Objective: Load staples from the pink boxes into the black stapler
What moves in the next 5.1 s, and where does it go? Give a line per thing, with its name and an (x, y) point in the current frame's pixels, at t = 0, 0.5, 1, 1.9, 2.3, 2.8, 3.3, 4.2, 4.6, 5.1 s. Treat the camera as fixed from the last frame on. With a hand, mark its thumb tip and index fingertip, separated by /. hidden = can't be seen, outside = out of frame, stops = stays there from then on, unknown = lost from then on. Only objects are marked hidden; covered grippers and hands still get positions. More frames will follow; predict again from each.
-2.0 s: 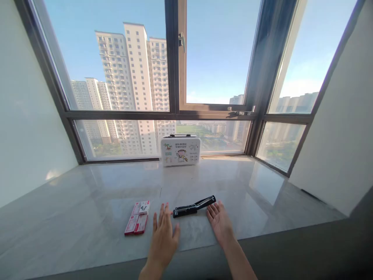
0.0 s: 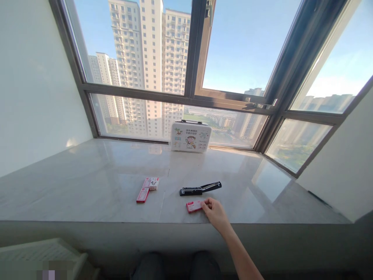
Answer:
right hand: (201, 202)/(204, 208) (202, 202)/(203, 208) (203, 202)/(204, 208) (209, 199)/(210, 202) (198, 203)/(196, 202) (207, 201)/(207, 201) (203, 206)/(202, 201) (201, 202)/(200, 202) stops

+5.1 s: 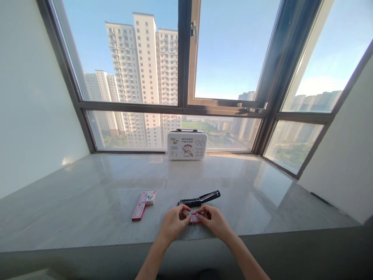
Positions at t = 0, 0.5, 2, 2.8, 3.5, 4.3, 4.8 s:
left hand: (190, 217)/(190, 212) (191, 216)/(189, 212) (192, 216)/(192, 214) (183, 212)/(187, 215) (185, 207)/(184, 202) stops
right hand: (199, 216)/(199, 215) (199, 216)/(199, 215) (198, 216)/(198, 214) (200, 213)/(200, 213) (188, 201)/(186, 201) (187, 202)/(185, 200) (201, 201)/(202, 205)

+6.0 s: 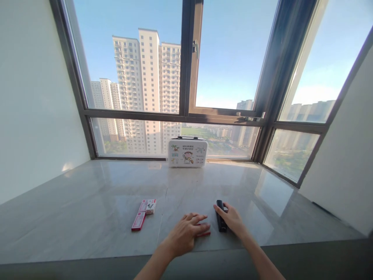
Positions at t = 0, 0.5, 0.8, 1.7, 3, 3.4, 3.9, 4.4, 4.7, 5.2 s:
black stapler: (221, 215) (206, 220) (205, 219) (204, 218) (204, 217) (204, 217) (203, 217) (224, 213) (251, 210) (251, 210)
pink staple box: (204, 232) (199, 228) (200, 231) (200, 231) (200, 231) (200, 231) (197, 234) (220, 227) (247, 222) (248, 224)
pink staple box: (138, 222) (138, 222) (138, 222) (199, 225) (199, 231) (199, 231) (196, 231) (219, 224) (247, 219) (248, 220)
pink staple box: (143, 206) (143, 206) (143, 206) (143, 206) (199, 223) (198, 221) (195, 222) (219, 217) (247, 213) (248, 214)
small white patterned box: (150, 206) (150, 206) (150, 206) (150, 206) (150, 206) (153, 204) (193, 208) (214, 205) (240, 203) (238, 204)
left hand: (195, 237)/(212, 227) (202, 239)/(201, 220) (174, 217)/(177, 208) (206, 241)/(202, 212) (207, 239)/(202, 213) (153, 199)/(150, 204) (192, 205)/(189, 216) (215, 203)/(211, 214) (243, 203)/(237, 207) (187, 196)/(186, 197)
right hand: (215, 205)/(218, 208) (206, 211)/(204, 219) (211, 208)/(207, 207) (204, 214)/(204, 215) (204, 214)/(203, 215) (203, 236)/(210, 212) (199, 238)/(199, 221) (223, 230)/(222, 223) (250, 225)/(246, 219) (268, 235)/(271, 238)

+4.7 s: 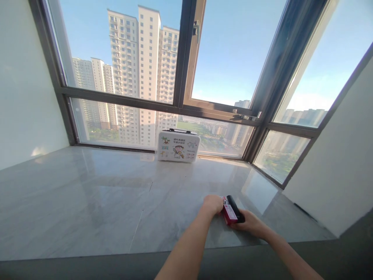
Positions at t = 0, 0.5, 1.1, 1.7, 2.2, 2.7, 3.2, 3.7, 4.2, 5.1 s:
left hand: (228, 203)/(221, 206) (171, 193)/(170, 193) (164, 201)/(164, 190) unknown
right hand: (232, 226)/(229, 218) (249, 236)/(251, 239) (191, 210)/(192, 204) (186, 212)/(190, 199) (185, 216)/(188, 201) (186, 220)/(190, 204) (186, 223)/(191, 207) stops

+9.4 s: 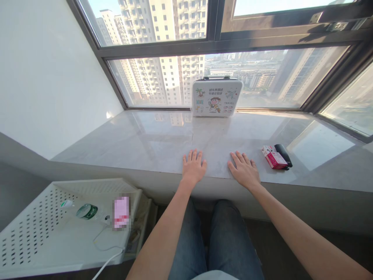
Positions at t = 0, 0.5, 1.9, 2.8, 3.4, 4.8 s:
black stapler: (283, 156) (283, 156) (283, 156) (283, 156) (283, 156) (231, 154)
pink staple box: (276, 166) (276, 166) (276, 166) (276, 166) (276, 166) (209, 159)
pink staple box: (276, 163) (276, 163) (276, 163) (276, 163) (276, 163) (209, 156)
pink staple box: (278, 158) (278, 158) (278, 158) (278, 158) (278, 158) (209, 151)
small white patterned box: (268, 150) (268, 150) (268, 150) (268, 150) (268, 150) (215, 146)
left hand: (205, 161)/(202, 152) (206, 161)/(203, 152) (206, 162)/(204, 152) (207, 162)/(204, 152) (206, 162)/(204, 152) (215, 152)/(211, 149)

